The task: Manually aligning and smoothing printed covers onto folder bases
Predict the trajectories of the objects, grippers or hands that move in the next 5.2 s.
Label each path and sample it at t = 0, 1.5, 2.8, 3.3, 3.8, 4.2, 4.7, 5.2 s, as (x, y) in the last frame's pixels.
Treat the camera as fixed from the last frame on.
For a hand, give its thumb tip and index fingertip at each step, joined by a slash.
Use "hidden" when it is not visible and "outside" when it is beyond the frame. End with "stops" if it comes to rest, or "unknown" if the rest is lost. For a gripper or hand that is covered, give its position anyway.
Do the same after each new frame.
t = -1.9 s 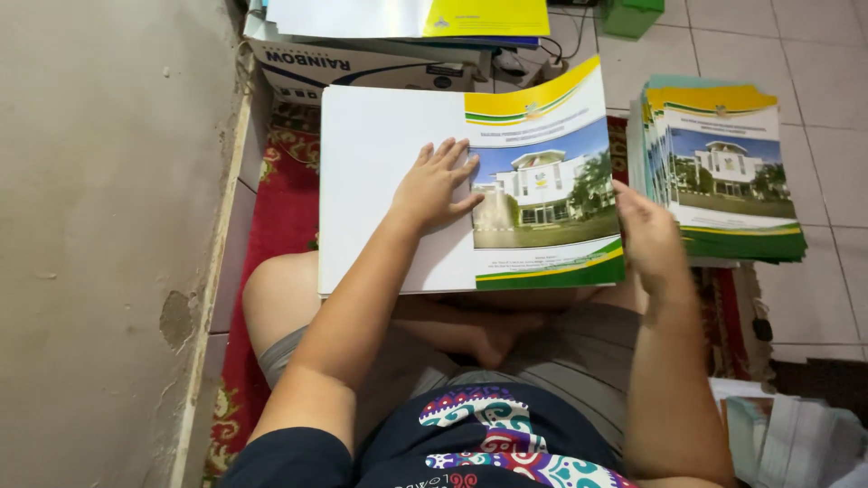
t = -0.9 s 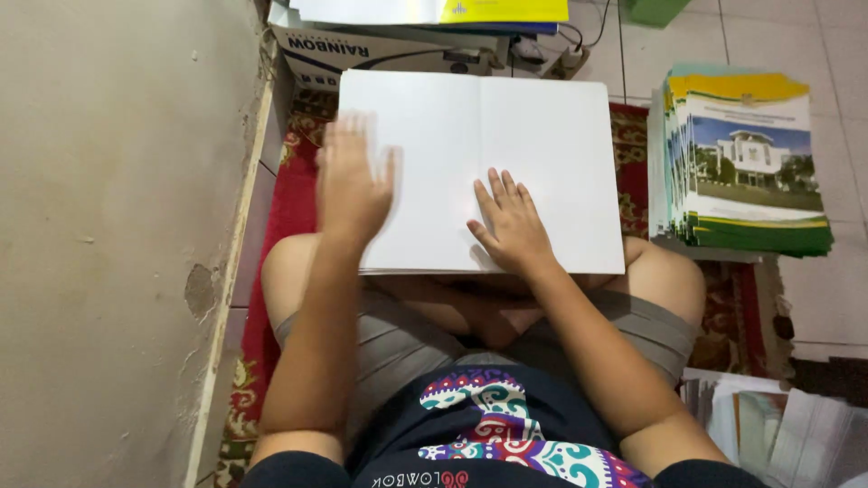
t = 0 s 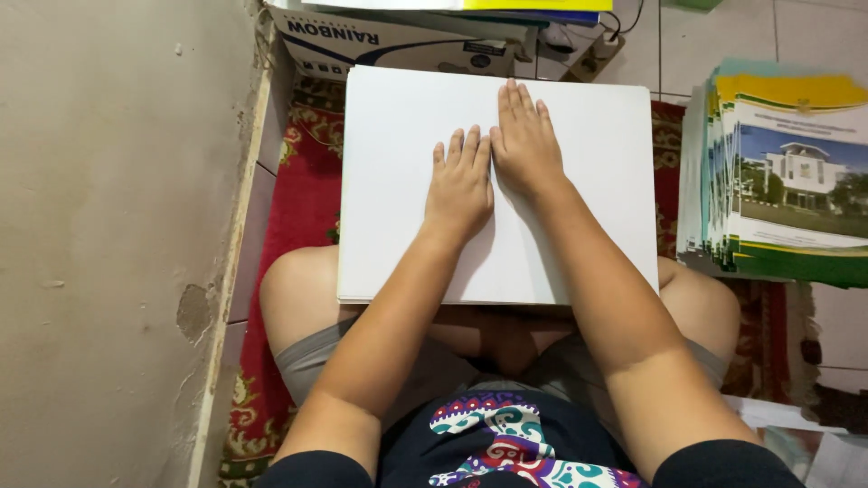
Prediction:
left hand: (485, 175)/(487, 136) (477, 181)/(483, 129) (479, 178)/(479, 130) (482, 176)/(482, 131) (534, 284)/(537, 244) (531, 173)/(528, 135) (523, 111)/(513, 73) (480, 189)/(463, 154)
right hand: (495, 129)/(503, 88) (485, 121)/(500, 81) (536, 100)/(569, 56) (588, 185)/(619, 152) (588, 193)/(614, 162) stops

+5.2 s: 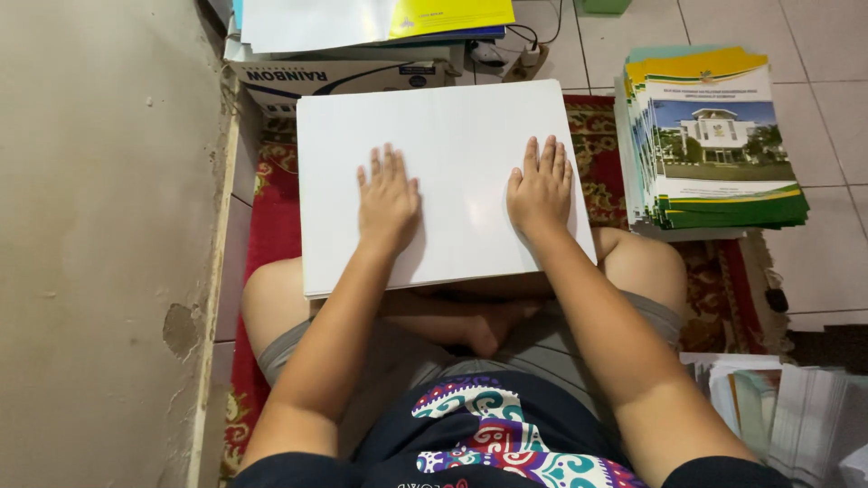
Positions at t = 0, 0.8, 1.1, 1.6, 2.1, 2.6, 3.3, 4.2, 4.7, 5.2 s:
left hand: (417, 181)/(399, 155) (368, 111)/(327, 101) (465, 119)/(453, 90) (393, 146)/(375, 120) (365, 151)/(341, 128) (364, 151)/(337, 124) (363, 148)/(340, 124) (450, 121)/(442, 94) (442, 138)/(430, 113) (409, 173)/(398, 141)
right hand: (515, 172)/(532, 141) (509, 174)/(528, 140) (509, 175)/(530, 140) (507, 176)/(528, 145) (457, 213)/(451, 178) (411, 133)/(429, 96) (507, 167)/(533, 138) (515, 188)/(543, 155) (515, 189)/(542, 159) (445, 231)/(457, 189)

